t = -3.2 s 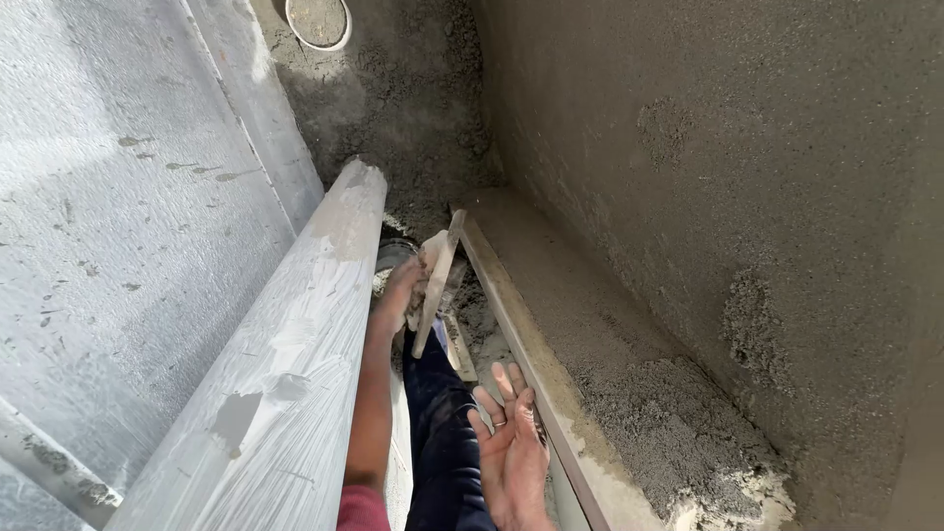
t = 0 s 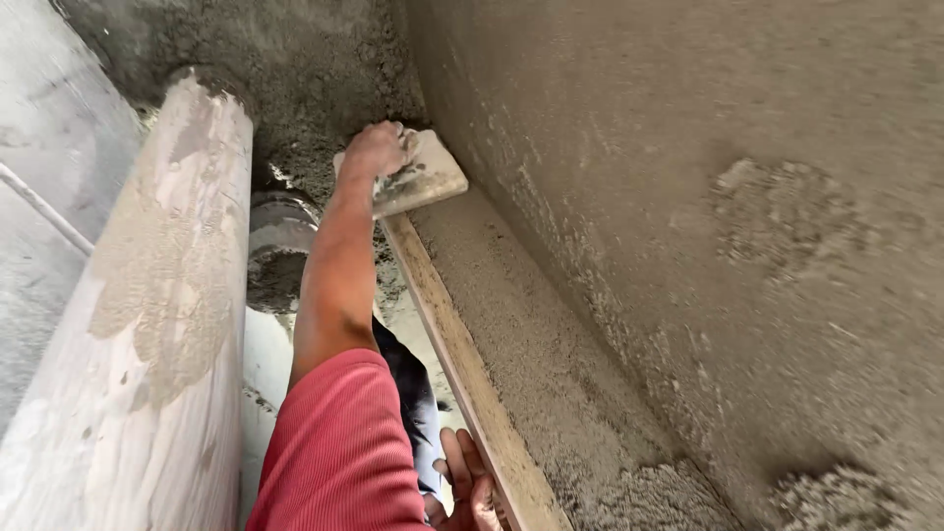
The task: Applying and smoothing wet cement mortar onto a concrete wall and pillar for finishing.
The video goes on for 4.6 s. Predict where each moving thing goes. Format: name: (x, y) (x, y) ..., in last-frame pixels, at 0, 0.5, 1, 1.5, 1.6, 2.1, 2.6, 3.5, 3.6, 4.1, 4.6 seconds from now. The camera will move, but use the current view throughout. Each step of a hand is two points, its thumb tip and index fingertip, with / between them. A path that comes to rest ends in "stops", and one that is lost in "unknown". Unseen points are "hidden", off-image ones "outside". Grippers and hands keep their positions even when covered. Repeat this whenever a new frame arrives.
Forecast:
wooden plastering float: (411, 174) (442, 235) (476, 320) (519, 521) (485, 516) outside outside outside outside (489, 451) outside
hollow aluminium straightedge: (465, 369) (500, 493) (500, 521) (482, 493) (483, 486) (506, 505) (500, 519) outside (497, 515) (494, 491) (469, 498)
left hand: (408, 154)/(397, 147) (429, 214)/(412, 191) (473, 297)/(446, 255) (544, 506)/(537, 408) (498, 515)/(508, 418) outside outside outside outside/(637, 510) (494, 447)/(527, 382) outside
right hand: (485, 481)/(475, 439) (464, 495)/(458, 453) (459, 482)/(451, 439) (429, 445)/(420, 418) (435, 448)/(427, 418) (438, 451)/(433, 416) (436, 452)/(410, 423) (422, 445)/(403, 417) (434, 448)/(411, 419) (433, 458)/(431, 423) (422, 430)/(405, 400)

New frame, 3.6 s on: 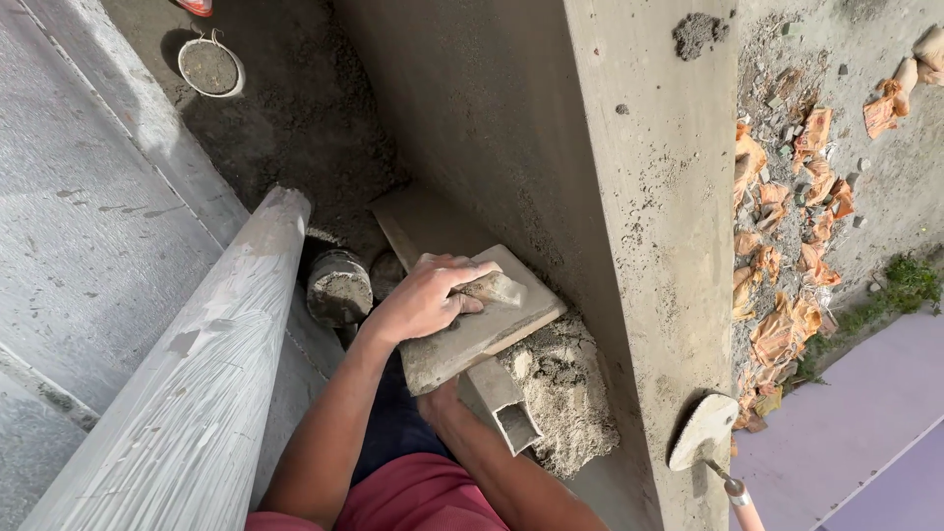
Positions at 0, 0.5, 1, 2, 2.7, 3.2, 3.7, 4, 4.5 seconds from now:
wooden plastering float: (478, 319) (441, 291) (496, 336) (501, 345) (447, 279) (504, 336) (471, 291) (453, 271) (484, 296)
hollow aluminium straightedge: (497, 395) (484, 367) (488, 409) (453, 414) (450, 369) (480, 417) (476, 387) (480, 362) (495, 385)
left hand: (469, 303)/(491, 267) (441, 284)/(453, 250) (500, 321)/(516, 279) (499, 328)/(515, 284) (453, 265)/(456, 233) (489, 311)/(519, 273) (473, 282)/(480, 246) (456, 261)/(462, 229) (492, 288)/(485, 255)
right hand: (440, 346)/(426, 336) (433, 338)/(435, 330) (441, 354)/(429, 341) (415, 358)/(401, 345) (427, 349)/(411, 336) (433, 347)/(418, 338) (429, 352)/(422, 339) (438, 329)/(437, 321) (452, 348)/(442, 341)

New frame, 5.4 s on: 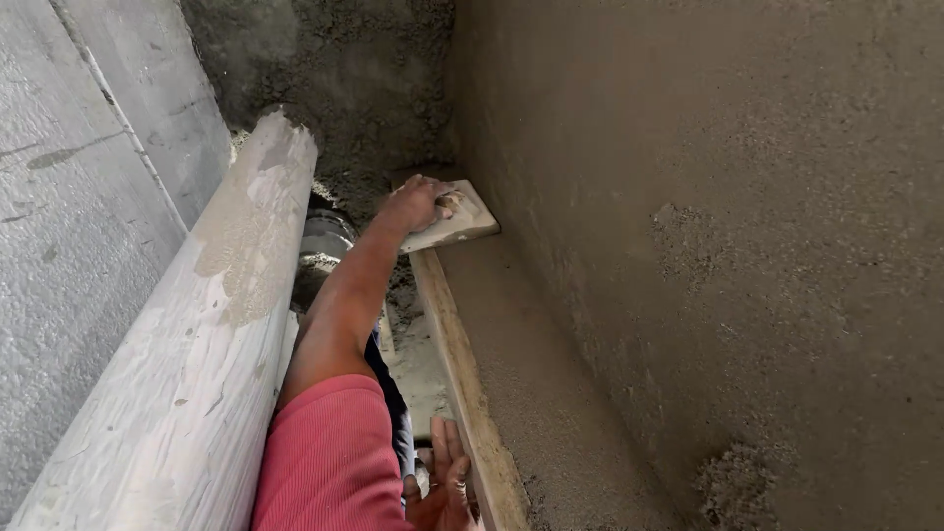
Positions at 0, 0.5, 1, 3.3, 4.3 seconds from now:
wooden plastering float: (450, 215) (434, 190) (448, 206) outside outside
hollow aluminium straightedge: (462, 376) hidden hidden hidden (519, 528)
left hand: (449, 216)/(452, 183) (421, 179)/(431, 156) (449, 203)/(451, 173) outside outside/(485, 529)

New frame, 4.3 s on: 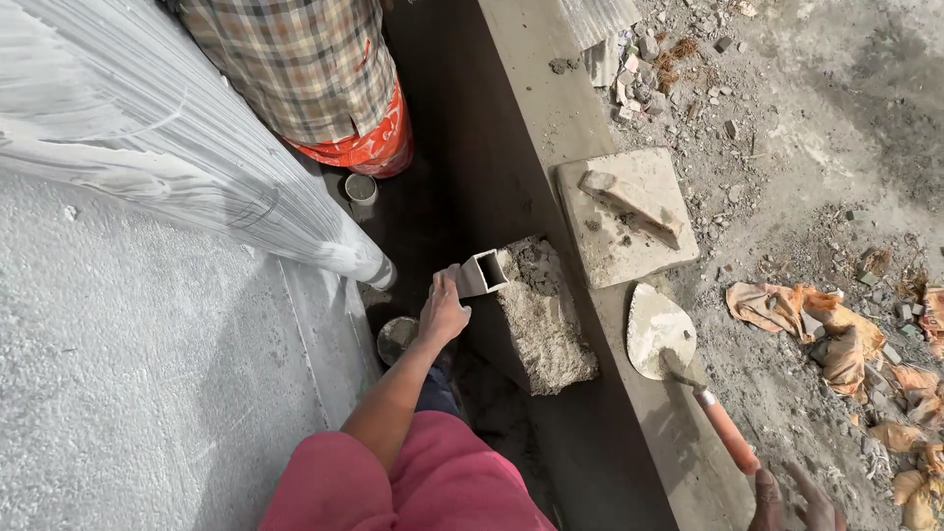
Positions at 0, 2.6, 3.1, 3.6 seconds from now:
hollow aluminium straightedge: (472, 276) (505, 320) (476, 362) (403, 339)
pointed trowel with orange handle: (674, 354) hidden hidden (783, 397)
left hand: (466, 310)/(452, 268) (483, 311)/(471, 282) (464, 340)/(453, 316) (399, 329)/(408, 317)

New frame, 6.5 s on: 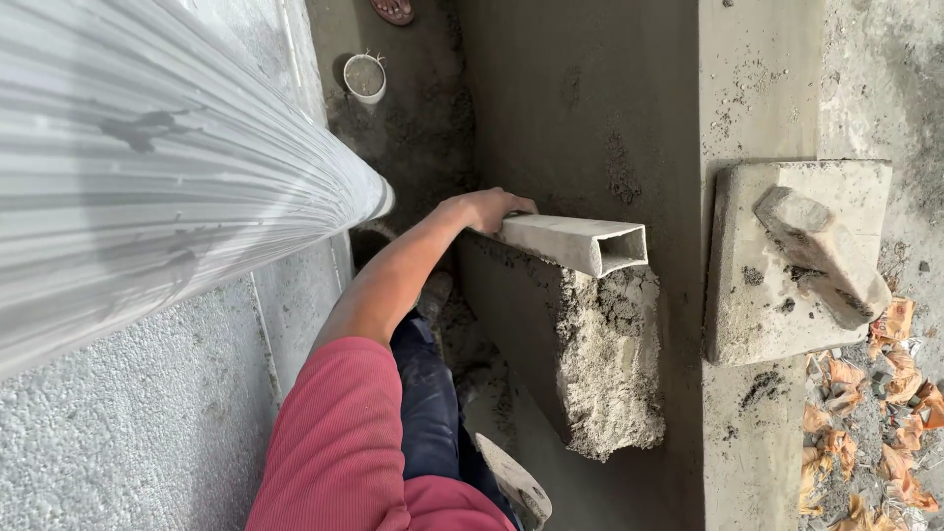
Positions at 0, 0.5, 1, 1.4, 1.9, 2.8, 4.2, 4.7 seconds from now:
hollow aluminium straightedge: (568, 240) (566, 243) (567, 244) (558, 227) (541, 209) (541, 209) hidden hidden
pointed trowel with orange handle: hidden hidden (507, 472) (498, 470) (502, 492) (518, 511) (460, 357) (477, 333)
left hand: (490, 230)/(536, 216) (490, 231)/(536, 217) (487, 228)/(541, 215) (480, 230)/(516, 205) (420, 360)/(420, 337) (426, 408)/(422, 398) (441, 402)/(430, 402) (433, 324)/(426, 311)

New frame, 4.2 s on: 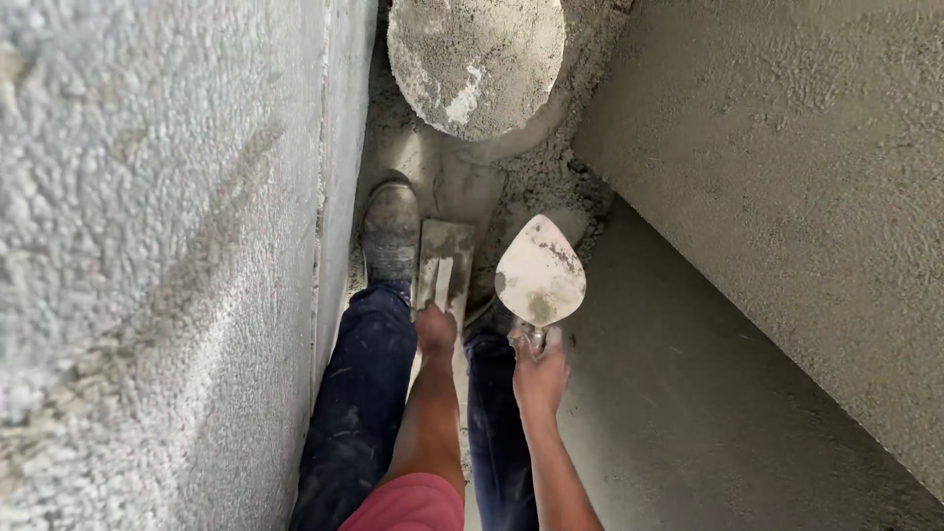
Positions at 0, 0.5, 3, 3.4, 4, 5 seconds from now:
pointed trowel with orange handle: (540, 277) (558, 233) hidden hidden (781, 108) hidden
left hand: (449, 311)/(432, 304) (495, 188)/(491, 158) unknown
right hand: (520, 331)/(535, 328) (555, 272)/(571, 255) (551, 93)/(529, 90) (614, 50)/(590, 48) (629, 170)/(626, 154) (539, 143)/(536, 125)

